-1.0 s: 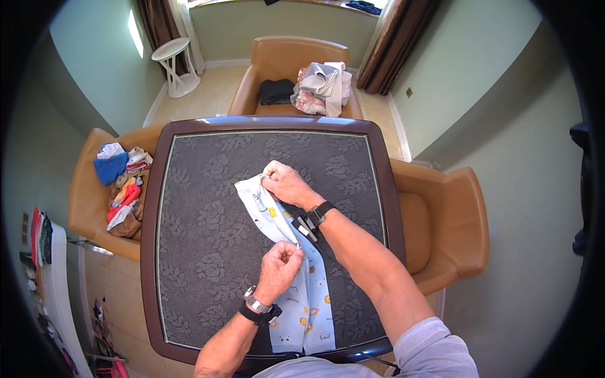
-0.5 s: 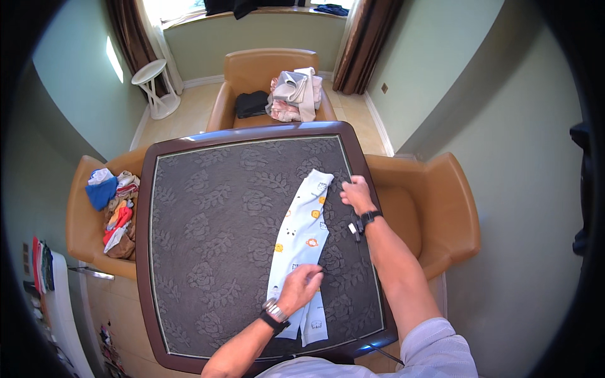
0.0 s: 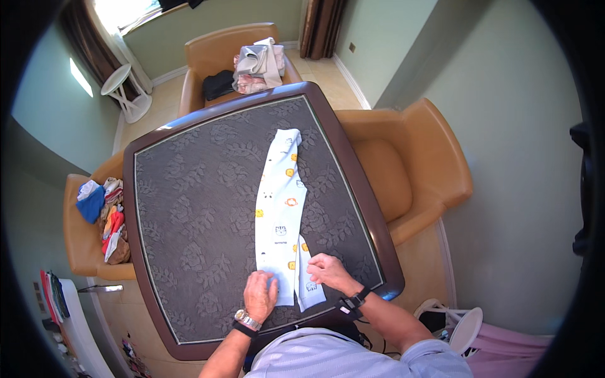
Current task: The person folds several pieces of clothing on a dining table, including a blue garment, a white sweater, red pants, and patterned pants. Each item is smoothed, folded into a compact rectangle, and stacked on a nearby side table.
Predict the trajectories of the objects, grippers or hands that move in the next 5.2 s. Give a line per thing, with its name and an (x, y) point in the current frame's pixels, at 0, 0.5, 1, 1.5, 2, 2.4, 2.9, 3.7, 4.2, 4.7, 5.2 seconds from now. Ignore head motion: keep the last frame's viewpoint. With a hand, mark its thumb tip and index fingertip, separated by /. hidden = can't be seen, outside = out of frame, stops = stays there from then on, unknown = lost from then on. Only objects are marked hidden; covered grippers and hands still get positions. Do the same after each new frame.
light blue patterned pants: (281, 215) (281, 211) (281, 213) (283, 214) (282, 218) (284, 221) (274, 241) (247, 266) (248, 268) (244, 273) (253, 275)
left hand: (273, 282)/(270, 277) (294, 295)/(285, 290) (290, 295)/(285, 296) (294, 294)/(290, 296) (258, 255)/(280, 252) (260, 281)/(258, 266) (243, 310)/(242, 300) (180, 306)/(178, 299) (182, 306)/(177, 299) (187, 306)/(180, 297) (261, 258)/(257, 243)
right hand: (307, 267)/(308, 266) (290, 260)/(299, 262) (297, 259)/(298, 265) (289, 267)/(296, 265) (288, 264)/(278, 257) (287, 275)/(280, 268) (289, 280)/(290, 277) (301, 215)/(304, 217) (300, 212)/(308, 207) (303, 216)/(303, 212) (308, 221)/(307, 217)

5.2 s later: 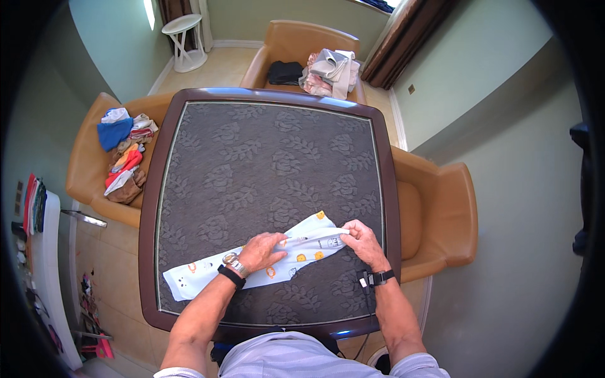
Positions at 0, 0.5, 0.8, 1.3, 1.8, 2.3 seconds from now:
left hand: (284, 255)/(285, 239) (238, 276)/(233, 275) (235, 277)/(231, 276) (236, 278)/(232, 275) (231, 268)/(226, 265) (226, 263)/(218, 260)
right hand: (341, 236)/(342, 232) (326, 221)/(328, 219) (322, 221)/(327, 216) (322, 224)/(329, 218) (344, 223)/(347, 220) (348, 219)/(349, 219)

